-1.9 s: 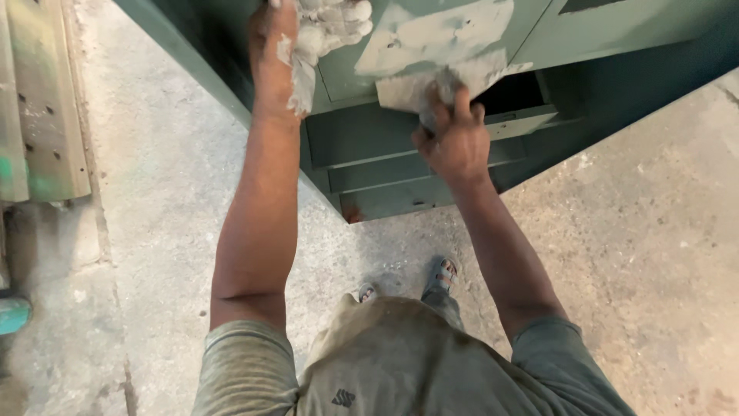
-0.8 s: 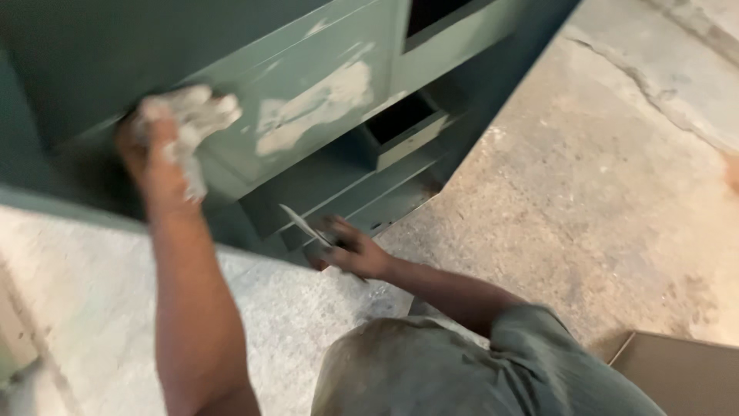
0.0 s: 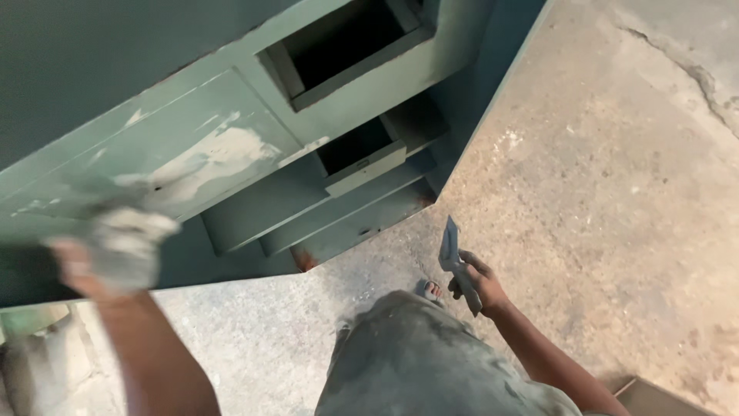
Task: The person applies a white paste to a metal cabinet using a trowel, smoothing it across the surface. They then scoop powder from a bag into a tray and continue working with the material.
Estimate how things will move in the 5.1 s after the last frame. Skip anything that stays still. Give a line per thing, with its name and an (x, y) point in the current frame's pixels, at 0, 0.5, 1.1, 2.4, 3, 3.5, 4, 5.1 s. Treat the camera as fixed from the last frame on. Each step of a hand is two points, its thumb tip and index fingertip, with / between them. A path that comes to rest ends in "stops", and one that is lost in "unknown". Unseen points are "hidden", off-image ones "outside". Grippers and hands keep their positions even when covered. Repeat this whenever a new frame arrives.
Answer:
wide metal putty trowel: (454, 257) (439, 191) (422, 80) (394, 138) (424, 202) (456, 215) (409, 93) (409, 86)
small green metal cabinet door: (173, 162) (173, 162) (173, 162) (159, 179) (156, 187) (156, 187) (159, 161) (148, 210)
lump of grey putty: (125, 248) (331, 302) (310, 294) (260, 198) (321, 216) (213, 242) (157, 238) (300, 166)
left hand: (64, 239)/(112, 217) (319, 269)/(346, 273) (314, 262)/(332, 270) (241, 145)/(252, 135) (308, 189)/(343, 188) (174, 266)/(194, 213) (82, 227)/(143, 178) (317, 150)/(329, 137)
right hand: (464, 262)/(457, 252) (443, 209)/(438, 181) (418, 123)/(426, 82) (398, 176)/(396, 141) (430, 230)/(422, 192) (444, 252)/(437, 213) (409, 142)/(412, 98) (401, 125)/(404, 84)

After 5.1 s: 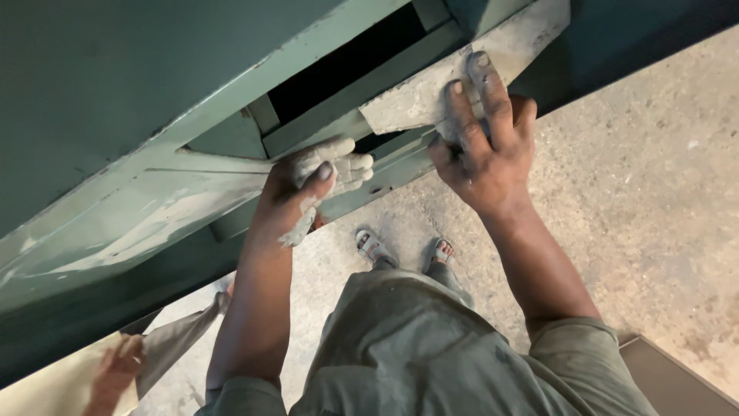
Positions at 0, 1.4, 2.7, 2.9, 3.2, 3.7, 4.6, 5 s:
wide metal putty trowel: (462, 81) (450, 85) (400, 169) (488, 284) (480, 239) (464, 60) (480, 245) (441, 310)
lump of grey putty: (309, 191) (289, 114) (260, 313) (337, 279) (284, 310) (224, 339) (293, 307) (317, 345)
left hand: (331, 172)/(346, 143) (244, 53)/(281, 7) (242, 316)/(246, 245) (276, 256)/(335, 201) (186, 301)/(270, 282) (146, 363)/(184, 258) (251, 316)/(281, 246) (396, 282)/(438, 250)
right hand: (445, 131)/(456, 85) (434, 146)/(444, 105) (411, 215)/(409, 154) (491, 319)/(480, 285) (484, 264)/(462, 237) (443, 98)/(444, 61) (496, 270)/(477, 245) (466, 330)/(429, 310)

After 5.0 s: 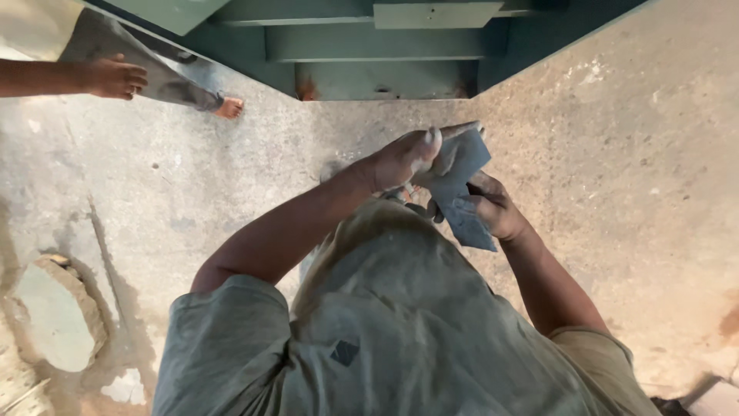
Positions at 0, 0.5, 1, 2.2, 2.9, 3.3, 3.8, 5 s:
wide metal putty trowel: (456, 179) (403, 222) (282, 271) (156, 215) outside outside outside outside
lump of grey putty: (323, 152) (314, 213) (261, 272) (16, 226) outside outside outside outside
left hand: (428, 132)/(472, 131) (276, 159)/(368, 162) (205, 239)/(269, 218) outside outside outside outside unknown
right hand: (475, 203)/(439, 179) (418, 233)/(384, 220) (305, 272)/(287, 264) (194, 202)/(168, 214) outside outside outside outside

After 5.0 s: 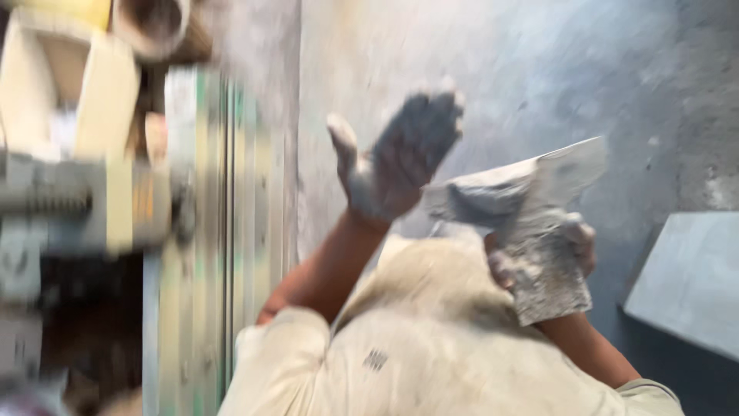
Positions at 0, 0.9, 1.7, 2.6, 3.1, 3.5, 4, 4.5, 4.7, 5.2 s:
wide metal putty trowel: (529, 208) outside outside outside outside outside outside outside outside outside
lump of grey putty: (491, 196) outside hidden hidden outside outside outside outside outside outside
left hand: (329, 118)/(421, 86) outside outside outside outside outside outside outside outside outside
right hand: (554, 240)/(522, 207) outside outside outside outside outside outside outside outside outside

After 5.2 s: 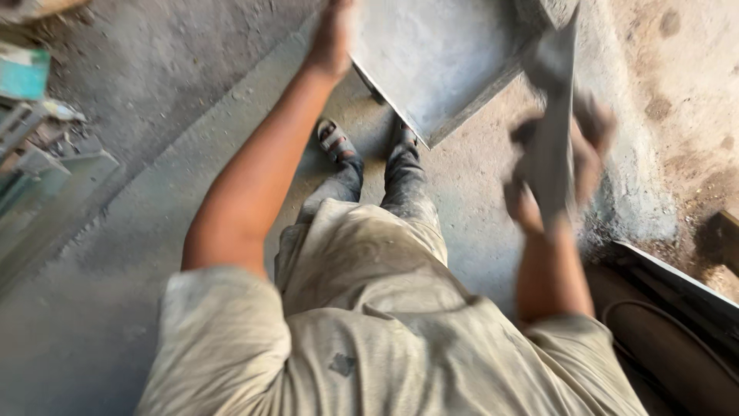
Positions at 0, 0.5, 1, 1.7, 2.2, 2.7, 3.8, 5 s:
wide metal putty trowel: (557, 133) (446, 89) (431, 166) (502, 171) (527, 98) (476, 54) outside (94, 320)
lump of grey putty: (547, 60) (432, 53) (432, 53) (432, 53) (432, 53) (432, 53) (425, 54) (191, 366)
square metal tray: (445, 52) (445, 52) (445, 52) (445, 52) (445, 52) (445, 52) (423, 27) (171, 377)
left hand: (337, 7)/outside (353, 52)/(395, 43) (412, 4)/(491, 4) (484, 102)/(518, 84) (315, 83)/(303, 71) (368, 122)/(345, 112) (391, 103)/(382, 91) (230, 384)/(216, 387)
right hand: (505, 153)/(540, 92) (444, 120)/(450, 74) (442, 184)/(434, 172) (522, 201)/(479, 171) (466, 94)/(479, 62) (440, 80)/(457, 47) outside (100, 321)/(98, 326)

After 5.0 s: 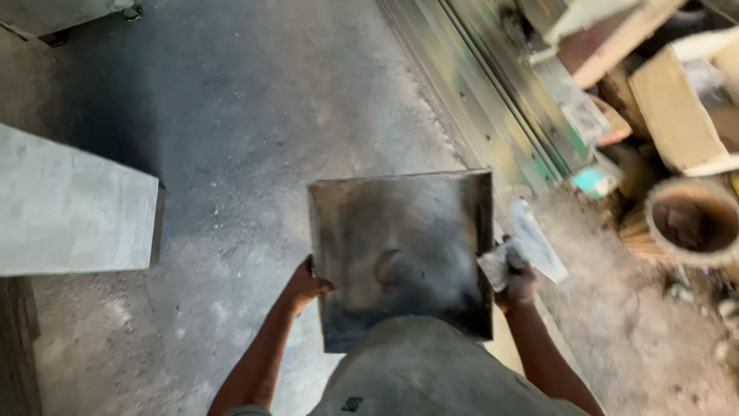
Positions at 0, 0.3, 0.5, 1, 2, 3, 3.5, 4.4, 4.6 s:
wide metal putty trowel: (522, 245) (444, 104) (403, 35) outside outside outside outside outside outside
lump of grey putty: (393, 268) (337, 165) (313, 114) outside outside outside outside outside outside
square metal tray: (402, 257) (328, 128) (289, 71) outside outside outside outside outside outside
left hand: (334, 283)/(318, 250) (288, 203)/(271, 177) (271, 160)/(255, 146) (214, 11)/outside outside outside outside outside outside
right hand: (519, 249)/(503, 234) (440, 100)/(422, 92) (391, 34)/(376, 26) outside outside outside outside outside outside

